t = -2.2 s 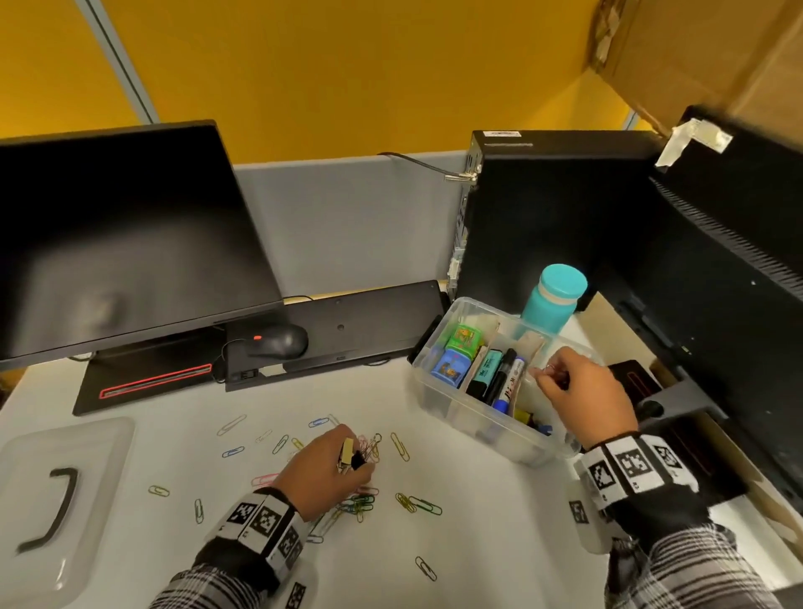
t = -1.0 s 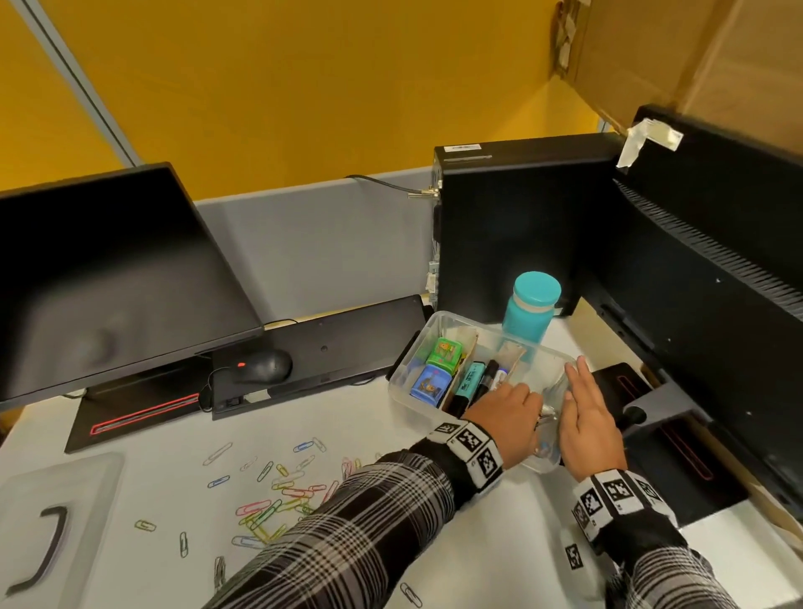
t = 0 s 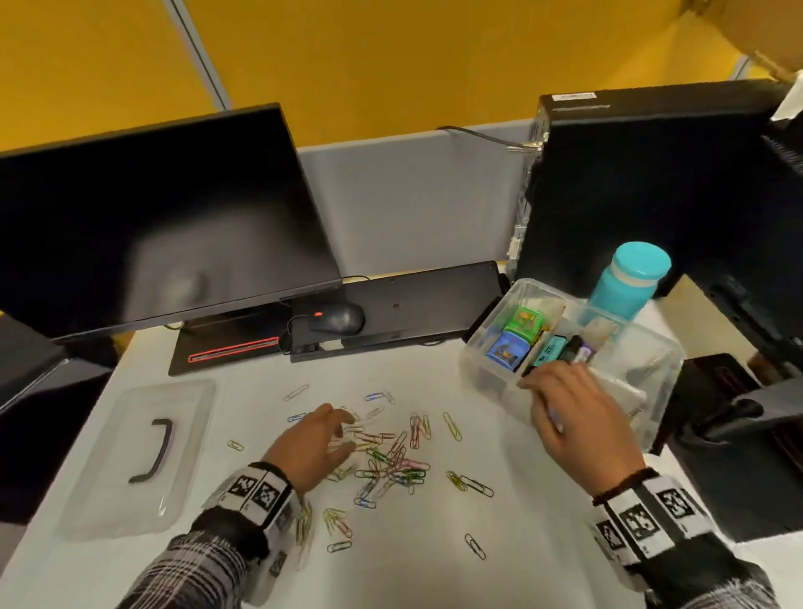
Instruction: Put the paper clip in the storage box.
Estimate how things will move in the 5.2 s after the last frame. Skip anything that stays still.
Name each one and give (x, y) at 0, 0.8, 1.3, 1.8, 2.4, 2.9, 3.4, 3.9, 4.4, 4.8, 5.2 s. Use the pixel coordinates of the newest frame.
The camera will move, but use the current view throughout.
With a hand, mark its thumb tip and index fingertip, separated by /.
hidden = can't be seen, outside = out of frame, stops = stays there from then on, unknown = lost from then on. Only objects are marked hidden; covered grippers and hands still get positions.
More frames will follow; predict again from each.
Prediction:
pile of colored paper clips: (383, 462) (334, 460) (341, 463) (345, 457) (342, 460) (350, 470) (350, 478) (368, 467) (376, 472) (387, 473) (387, 473)
bunch of colored paper clips: hidden hidden hidden hidden hidden hidden hidden hidden (400, 452) (528, 367) (626, 350)
bunch of colored paper clips: hidden hidden hidden hidden hidden hidden hidden hidden (331, 458) (354, 435) (364, 447)
left hand: (358, 439)/(357, 417) (329, 495)/(326, 453) (341, 550)/(330, 508) (260, 456)/(249, 421) (288, 424)/(293, 375) (306, 471)/(330, 424) (335, 550)/(318, 444) (339, 463)/(344, 444) (333, 453)/(340, 450) (362, 436)/(371, 425) (375, 449)/(382, 439)
right hand: (534, 395)/(522, 385) (400, 483)/(402, 460) (384, 519)/(407, 499) (419, 438)/(439, 409) (388, 414)/(382, 391) (374, 469)/(354, 429) (346, 508)/(377, 438) (397, 481)/(381, 444) (403, 455)/(390, 440) (522, 376)/(517, 351) (632, 361)/(627, 346)

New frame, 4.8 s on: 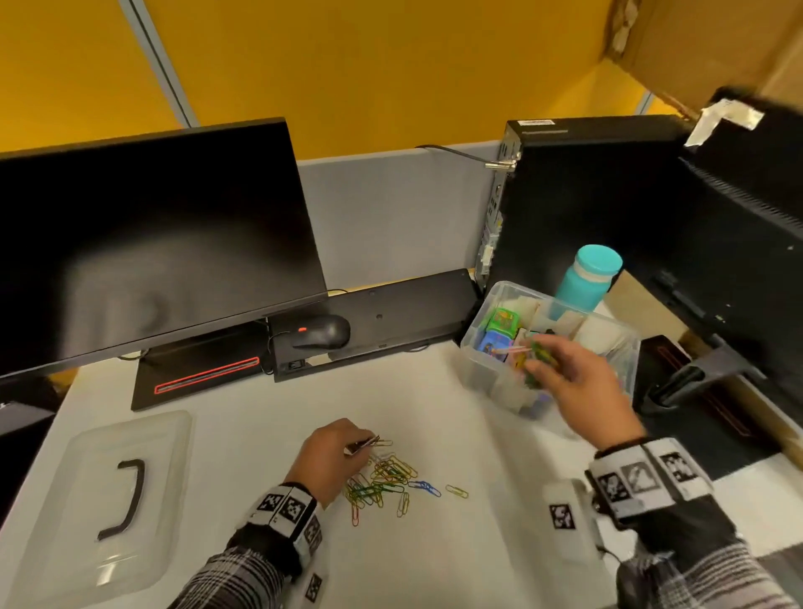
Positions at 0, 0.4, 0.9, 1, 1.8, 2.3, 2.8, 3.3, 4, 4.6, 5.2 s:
pile of colored paper clips: (380, 481) (380, 481) (380, 481) (380, 481) (380, 481) (380, 481) (381, 482) (376, 479) (370, 476) (388, 500) (388, 500)
bunch of colored paper clips: (532, 355) (596, 337) hidden hidden hidden hidden hidden hidden hidden hidden hidden
bunch of colored paper clips: (361, 445) (373, 455) (392, 451) (429, 429) hidden hidden hidden hidden hidden hidden hidden
bunch of green and blue paper clips: hidden hidden hidden hidden hidden hidden hidden hidden hidden (438, 441) (618, 320)
small bunch of mixed paper clips: hidden hidden hidden hidden hidden hidden hidden hidden hidden (376, 441) (395, 447)
left hand: (371, 444)/(377, 432) (385, 455)/(389, 445) (400, 454)/(410, 442) (437, 433)/(448, 425) (600, 346)/(596, 340) (423, 369)/(434, 369) (339, 520)/(325, 501) (328, 500)/(360, 417) (352, 467)/(356, 462) (376, 442)/(383, 431) (402, 451)/(407, 442)
right hand: (527, 364)/(520, 342) (602, 345)/(596, 333) (624, 337)/(623, 325) (620, 364)/(635, 346) (631, 372)/(631, 351) (519, 395)/(527, 359) (434, 498)/(438, 473) (361, 536)/(416, 443) (385, 489)/(375, 471) (435, 445)/(425, 442) (611, 324)/(603, 321)

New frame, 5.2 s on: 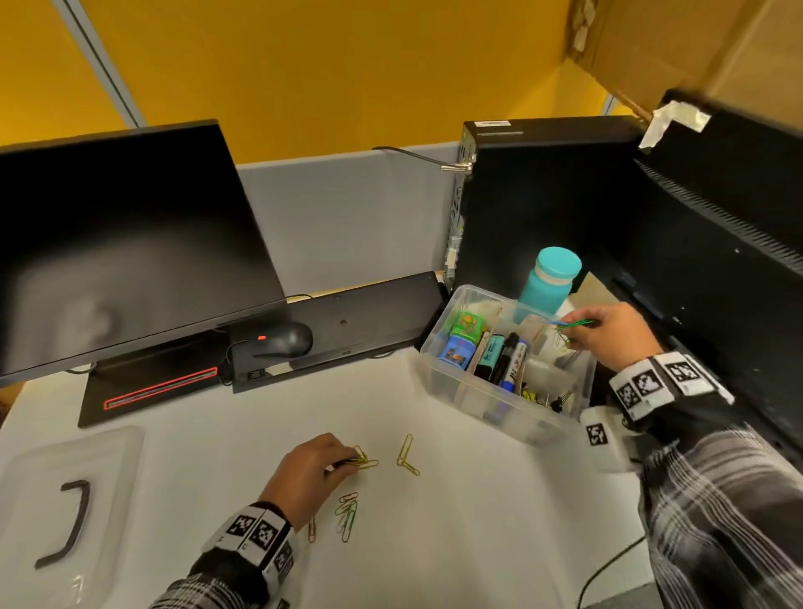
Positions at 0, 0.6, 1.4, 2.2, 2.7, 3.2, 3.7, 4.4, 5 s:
small bunch of mixed paper clips: (351, 460) (363, 441) hidden hidden hidden hidden hidden hidden hidden
left hand: (358, 464)/(365, 454) (368, 449)/(374, 438) (556, 342)/(554, 339) (345, 443)/(341, 415) (312, 531)/(297, 476) (307, 482)/(308, 477) (304, 488)/(308, 484) (237, 486)/(240, 491) (279, 497)/(284, 492)
right hand: (566, 329)/(559, 326) (574, 336)/(561, 316) (581, 360)/(595, 335) (443, 403)/(435, 374) (432, 509)/(413, 486) (395, 476)/(395, 470) (370, 442)/(371, 453) (360, 461)/(367, 469) (353, 520)/(342, 499)

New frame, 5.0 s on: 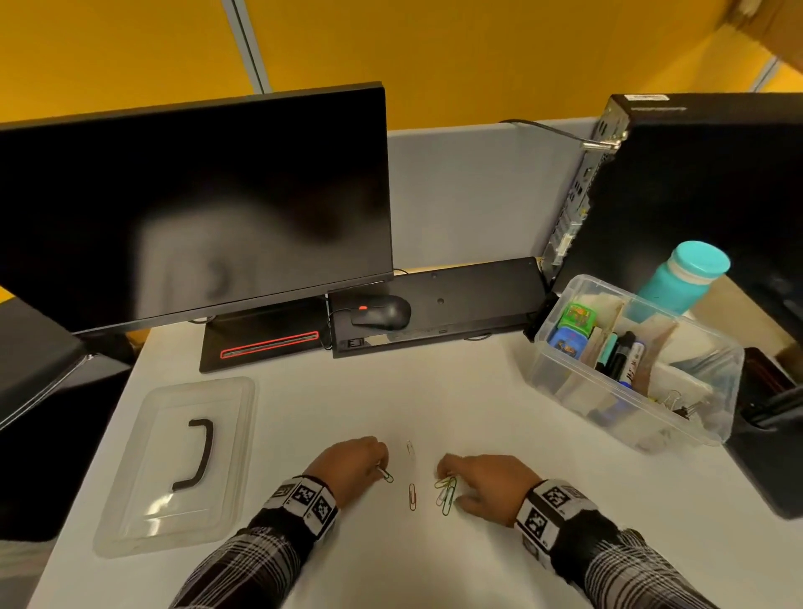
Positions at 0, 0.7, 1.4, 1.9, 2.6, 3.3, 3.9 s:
pile of colored paper clips: (447, 491) (479, 475) (445, 474) (483, 456) hidden hidden hidden
left hand: (383, 462)/(384, 458) (375, 450)/(373, 458) (421, 484)/(399, 487) (406, 471)/(401, 480) (364, 439)/(354, 456) (468, 425)/(458, 439) (455, 411)/(451, 426)
right hand: (456, 496)/(443, 473) (465, 466)/(477, 473) (450, 464)/(450, 461) (470, 432)/(472, 443) (424, 465)/(425, 437) (682, 357)/(684, 342) (693, 405)/(724, 358)

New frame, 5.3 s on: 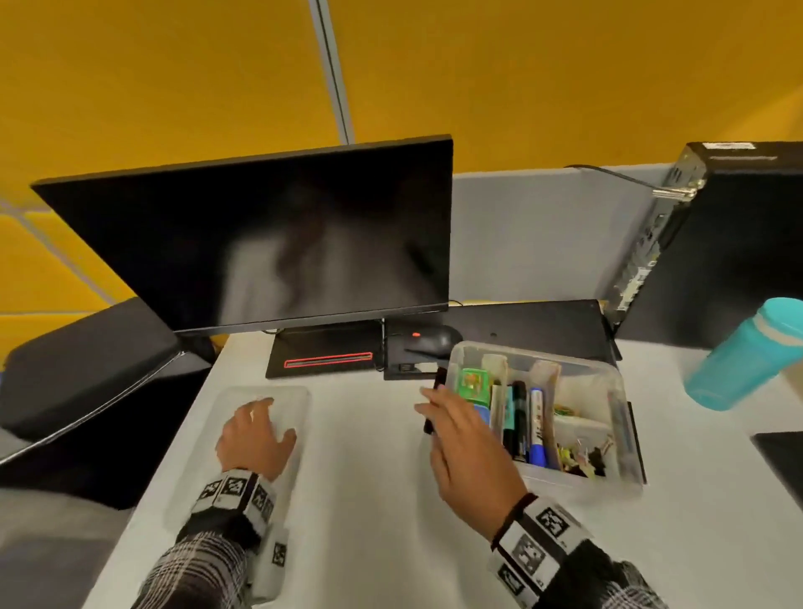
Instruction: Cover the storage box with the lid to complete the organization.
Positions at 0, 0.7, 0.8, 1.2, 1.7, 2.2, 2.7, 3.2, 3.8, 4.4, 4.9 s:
clear lid with black handle: (241, 458) (245, 460) (249, 451) (342, 395) (526, 385) (533, 405) (530, 399) (529, 400) (530, 399) stops
left hand: (294, 428)/(269, 399) (219, 451)/(186, 443) (213, 443)/(189, 431) (292, 347)/(309, 331) (467, 371)/(455, 355) (479, 379)/(459, 370) (471, 389)/(448, 368) (494, 400)/(434, 360) (484, 390)/(455, 369) (499, 390)/(459, 355) (499, 393)/(465, 355)
right hand: (428, 438)/(413, 402) (297, 488)/(290, 443) (304, 484)/(296, 434) (401, 373)/(425, 328) (616, 392)/(610, 396) (614, 424)/(623, 393) (613, 400)/(615, 368) (610, 399)/(614, 368) (606, 405)/(617, 367) (578, 394)/(621, 357) (556, 395)/(612, 346)

